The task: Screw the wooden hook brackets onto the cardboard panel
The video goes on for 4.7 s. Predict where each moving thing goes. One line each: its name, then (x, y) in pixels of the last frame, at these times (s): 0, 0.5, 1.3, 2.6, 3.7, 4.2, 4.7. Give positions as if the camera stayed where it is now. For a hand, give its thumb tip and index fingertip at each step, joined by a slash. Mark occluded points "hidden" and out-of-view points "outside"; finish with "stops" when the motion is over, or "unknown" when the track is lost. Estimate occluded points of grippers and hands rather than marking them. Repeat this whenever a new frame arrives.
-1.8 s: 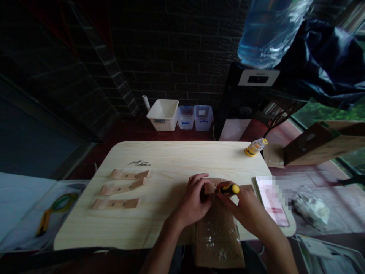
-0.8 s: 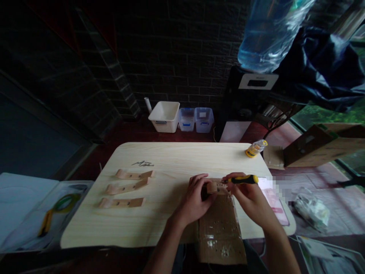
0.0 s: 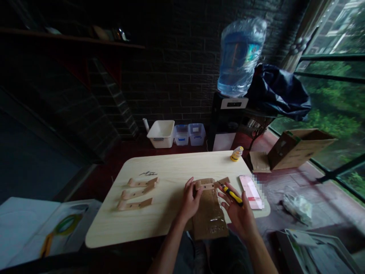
yellow and black screwdriver: (232, 195) (223, 206) (230, 185) (238, 206) (231, 202) (237, 215) (237, 204)
taped cardboard panel: (208, 209) (200, 213) (197, 211) stops
wooden hook bracket: (211, 186) (203, 189) stops
small metal screw: hidden hidden hidden hidden hidden (165, 158) (206, 170)
left hand: (200, 188)/(198, 182) (192, 191)/(191, 186) (165, 164)/(161, 157) (144, 169)/(145, 167) (144, 171)/(146, 170) (165, 157)/(166, 157) (207, 168)/(208, 167)
right hand: (242, 191)/(227, 186) (225, 198)/(220, 194) (234, 173)/(229, 172) (238, 195)/(232, 196) (231, 189)/(226, 191) (238, 201)/(230, 199) (239, 189)/(233, 188)

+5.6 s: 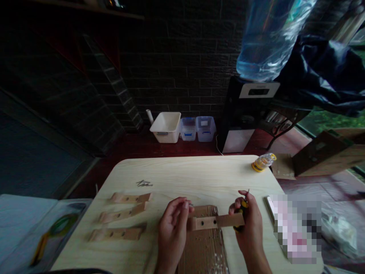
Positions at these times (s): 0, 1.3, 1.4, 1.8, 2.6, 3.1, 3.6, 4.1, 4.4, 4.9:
yellow and black screwdriver: (244, 206) (244, 206) (246, 204) (249, 206) (251, 207) stops
small metal screw: (190, 205) (197, 205) (197, 203) (222, 221) (226, 221) (227, 222) stops
left hand: (187, 205)/(185, 202) (197, 206)/(195, 203) (196, 205)/(196, 203) (215, 227)/(221, 224) (219, 225)/(228, 222) (222, 227)/(230, 225) (222, 226)/(231, 225) (226, 224)/(232, 226) (225, 225)/(233, 225) (223, 225)/(231, 226)

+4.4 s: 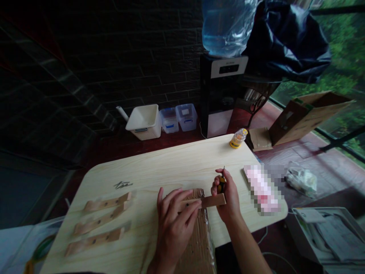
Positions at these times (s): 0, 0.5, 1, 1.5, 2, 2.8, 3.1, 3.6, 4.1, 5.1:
yellow and black screwdriver: (222, 183) (221, 183) (226, 185) (225, 188) (221, 185) (220, 185) (219, 185) (219, 185) (228, 186) (221, 194)
small metal screw: (201, 202) (201, 203) (199, 203) (196, 208) (196, 208) (197, 204) stops
left hand: (196, 205)/(202, 204) (195, 206)/(202, 205) (195, 208)/(200, 203) (187, 214)/(179, 193) (189, 215)/(193, 196) (194, 207)/(199, 207) (193, 207)/(198, 207) (196, 204)/(200, 207) (195, 206)/(200, 206) (194, 207)/(197, 207)
right hand: (224, 170)/(218, 172) (224, 171)/(218, 172) (229, 171)/(222, 171) (229, 172)/(222, 172) (224, 172)/(217, 173) (222, 173)/(215, 174) (222, 172)/(215, 174) (222, 172)/(215, 173) (232, 171)/(224, 171) (219, 199)/(214, 193)

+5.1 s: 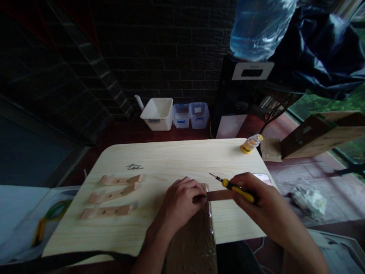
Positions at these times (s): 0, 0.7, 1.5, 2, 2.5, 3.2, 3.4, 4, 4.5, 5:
yellow and black screwdriver: (236, 190) (223, 186) (218, 188) (220, 185) (219, 186) (216, 187) stops
wooden hook bracket: (209, 196) (207, 195) (205, 194) (205, 193) (204, 193) stops
right hand: (234, 193)/(229, 188) (213, 186)/(216, 189) (209, 192)/(212, 197) (208, 189)/(211, 194) (206, 189)/(211, 197) (204, 190)/(208, 196) (204, 188)/(210, 196) (204, 188)/(210, 196) (202, 191)/(208, 199) (202, 191)/(209, 199)

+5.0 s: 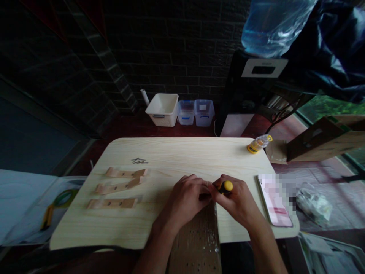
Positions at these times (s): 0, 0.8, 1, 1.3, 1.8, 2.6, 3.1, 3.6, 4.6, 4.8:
yellow and black screwdriver: (224, 186) (226, 185) (227, 183) (227, 182) (226, 185) (224, 197) (223, 193) (224, 195) (220, 191) (220, 193)
taped cardboard panel: (196, 226) (196, 226) (196, 226) (196, 226) (196, 226) (201, 233) (199, 229) (198, 230) (202, 231) (197, 229)
wooden hook bracket: (209, 193) (210, 191) (211, 191) (212, 191) (209, 194) (203, 201) (202, 195) (203, 197) (213, 198) (211, 198)
left hand: (209, 196)/(212, 198) (210, 195)/(214, 198) (211, 196)/(214, 197) (211, 194)/(213, 197) (214, 202)/(213, 190) (201, 206)/(196, 183) (201, 200)/(204, 193) (204, 201)/(212, 199) (208, 197)/(212, 199) (208, 197)/(211, 200)
right hand: (211, 189)/(217, 198) (213, 187)/(219, 195) (213, 186)/(219, 194) (214, 185)/(219, 194) (211, 187)/(214, 193) (212, 199)/(214, 196) (212, 196)/(213, 195) (210, 199)/(211, 197) (213, 199)/(205, 186) (213, 202)/(205, 188)

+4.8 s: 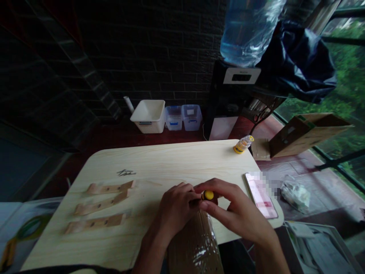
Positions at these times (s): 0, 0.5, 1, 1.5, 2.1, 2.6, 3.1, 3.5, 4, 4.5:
yellow and black screwdriver: (208, 196) (205, 200) (209, 197) (207, 199) (206, 199) (205, 196) (209, 194) (215, 206) (226, 242) outside
taped cardboard panel: (193, 236) (193, 236) (193, 236) (193, 236) (193, 236) (193, 236) (193, 236) (191, 253) (177, 268) outside
wooden hook bracket: (201, 202) (198, 200) (198, 200) (199, 200) (198, 202) (197, 202) (200, 205) (200, 217) (215, 268) outside
small metal screw: hidden hidden hidden hidden hidden hidden (201, 202) (201, 202) (213, 235) (216, 267)
left hand: (199, 201)/(202, 203) (199, 204)/(201, 204) (198, 203)/(205, 203) (198, 201)/(201, 202) (197, 202)/(202, 204) (199, 202)/(203, 205) (199, 210)/(200, 187) (187, 226)/(160, 204) (184, 250)/(174, 215) outside/(207, 271)
right hand: (202, 205)/(194, 192) (207, 202)/(197, 201) (209, 200)/(203, 195) (204, 206)/(201, 197) (210, 206)/(201, 199) (208, 205)/(199, 194) (210, 203)/(203, 194) (212, 218)/(210, 212) (224, 265)/(219, 251) outside

